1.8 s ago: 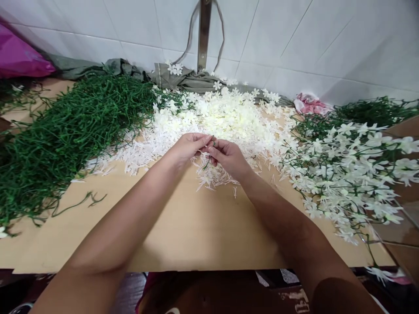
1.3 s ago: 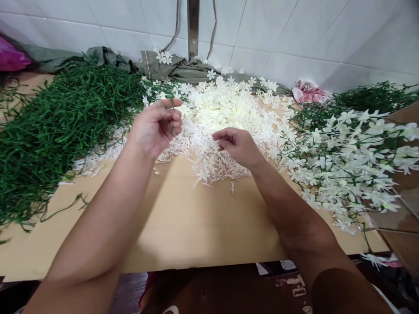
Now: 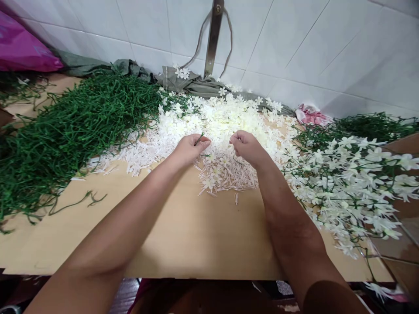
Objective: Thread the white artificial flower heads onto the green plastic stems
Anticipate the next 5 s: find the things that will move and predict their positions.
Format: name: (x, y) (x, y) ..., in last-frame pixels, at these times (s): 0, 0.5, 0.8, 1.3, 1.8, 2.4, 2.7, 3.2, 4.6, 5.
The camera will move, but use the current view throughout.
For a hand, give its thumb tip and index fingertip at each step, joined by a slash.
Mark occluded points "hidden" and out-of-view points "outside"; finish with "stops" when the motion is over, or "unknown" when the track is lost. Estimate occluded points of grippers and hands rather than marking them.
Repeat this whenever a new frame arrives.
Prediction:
green plastic stem: (199, 140) (201, 143) (201, 143) (203, 143) (205, 146) (210, 150) (208, 142) stops
right hand: (230, 139)/(231, 144) (225, 153)/(222, 149) (224, 149)/(218, 142) (216, 157)/(224, 165) (218, 158)/(225, 164) (217, 157)/(221, 165) (213, 153)/(221, 160) (210, 151)/(218, 160) (211, 147)/(213, 155) (203, 155)/(210, 144)

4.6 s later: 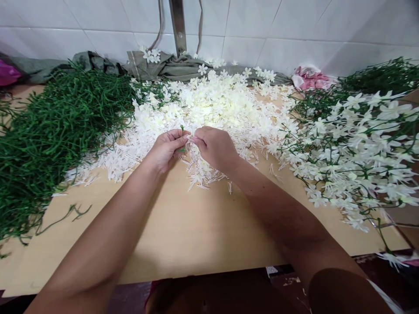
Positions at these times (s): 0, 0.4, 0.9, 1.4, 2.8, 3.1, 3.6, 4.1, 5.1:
green plastic stem: (183, 136) (183, 134) (185, 134) (186, 135) (191, 137) (189, 138) (190, 145) (189, 155) (191, 147)
white flower head: (191, 140) (192, 137) (195, 135) (194, 138) (200, 133) (197, 135) (196, 141) stops
left hand: (193, 139)/(189, 138) (194, 134)/(185, 140) (193, 133)/(183, 141) (191, 136)/(183, 141) (196, 131)/(193, 143) (197, 132)/(192, 145) (199, 136)/(188, 151) (199, 140)/(186, 154) (196, 139)/(185, 153)
right hand: (192, 137)/(197, 145) (185, 148)/(192, 134) (191, 133)/(196, 140) (187, 146)/(187, 135) (195, 131)/(203, 132) (190, 133)/(203, 136) (189, 145)/(201, 142) (186, 152)/(198, 147) (191, 140)/(202, 144)

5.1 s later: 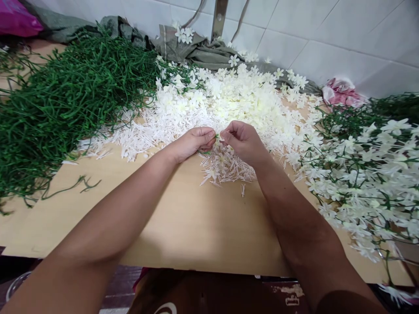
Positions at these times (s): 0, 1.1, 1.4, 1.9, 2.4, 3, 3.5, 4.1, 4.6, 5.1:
green plastic stem: (215, 140) (208, 149) (211, 147) (213, 148) (225, 131) (175, 81) (203, 133) (199, 145) (202, 135) (207, 139)
left hand: (224, 133)/(206, 145) (225, 134)/(206, 146) (222, 137)/(208, 146) (217, 139)/(210, 148) (225, 131)/(225, 134) (170, 58)/(171, 67) (212, 129)/(213, 127) (214, 136)/(215, 143) (209, 130)/(211, 127) (221, 133)/(218, 138)
right hand: (215, 133)/(225, 139) (214, 140)/(225, 142) (213, 142)/(225, 142) (210, 144)/(225, 143) (229, 124)/(236, 131) (228, 131)/(227, 130) (234, 129)/(234, 128) (239, 124)/(239, 122) (229, 134)/(225, 130) (224, 130)/(222, 129)

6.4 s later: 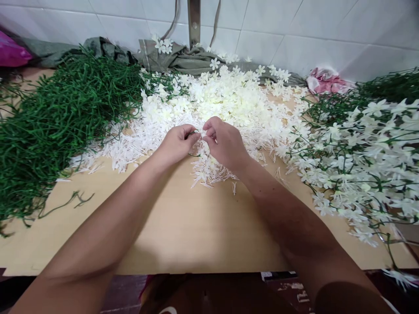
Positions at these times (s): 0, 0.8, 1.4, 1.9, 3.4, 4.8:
green plastic stem: (194, 142) (199, 141) (195, 143) (195, 146) (195, 152) (200, 149)
white flower head: (203, 133) (205, 133) (207, 131) (202, 137) (202, 145) (205, 136)
left hand: (202, 136)/(194, 142) (204, 138)/(194, 146) (200, 132)/(202, 144) (206, 138)/(197, 149) (205, 146)/(191, 153) (207, 139)/(200, 149)
right hand: (208, 138)/(205, 133) (208, 135)/(203, 131) (204, 130)/(210, 132) (198, 136)/(208, 135) (198, 145)/(207, 143) (201, 143)/(210, 142)

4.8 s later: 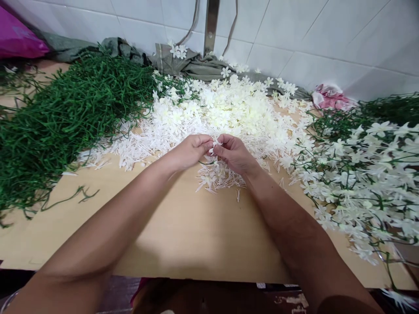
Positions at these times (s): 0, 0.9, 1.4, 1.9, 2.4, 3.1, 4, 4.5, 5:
green plastic stem: (209, 154) (305, 126) hidden hidden hidden hidden hidden hidden hidden
white flower head: (215, 142) (306, 135) hidden hidden hidden hidden hidden hidden hidden
left hand: (216, 145)/(209, 154) (199, 126)/(205, 132) (206, 131)/(210, 128) (193, 122)/(192, 118) (193, 125)/(193, 124) (191, 125)/(190, 124) (200, 134)/(201, 137) (201, 136)/(202, 130) (203, 130)/(199, 134)
right hand: (212, 148)/(219, 148) (262, 127)/(261, 120) (223, 130)/(223, 126) (210, 134)/(209, 132) (220, 130)/(222, 130) (205, 133)/(205, 128) (206, 132)/(202, 135) (204, 134)/(203, 135) (197, 132)/(207, 125)

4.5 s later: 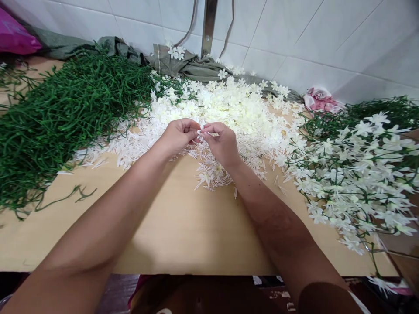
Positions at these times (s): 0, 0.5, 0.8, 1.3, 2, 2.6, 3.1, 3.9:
white flower head: (206, 133) (202, 126) (206, 126) (215, 122) (225, 118) (219, 115) (219, 152) (210, 156)
green plastic stem: hidden hidden hidden hidden hidden (197, 117) (194, 168) (204, 158)
left hand: (199, 135)/(200, 129) (201, 129)/(197, 133) (195, 124)/(193, 128) (168, 112)/(168, 111) (179, 103)/(180, 102) (182, 111)/(178, 115) (205, 151)/(199, 146) (203, 158)/(205, 168)
right hand: (202, 133)/(202, 134) (196, 131)/(205, 124) (200, 129)/(208, 128) (208, 126)/(215, 126) (216, 121)/(223, 123) (220, 117)/(224, 118) (221, 153)/(224, 150) (212, 156)/(214, 156)

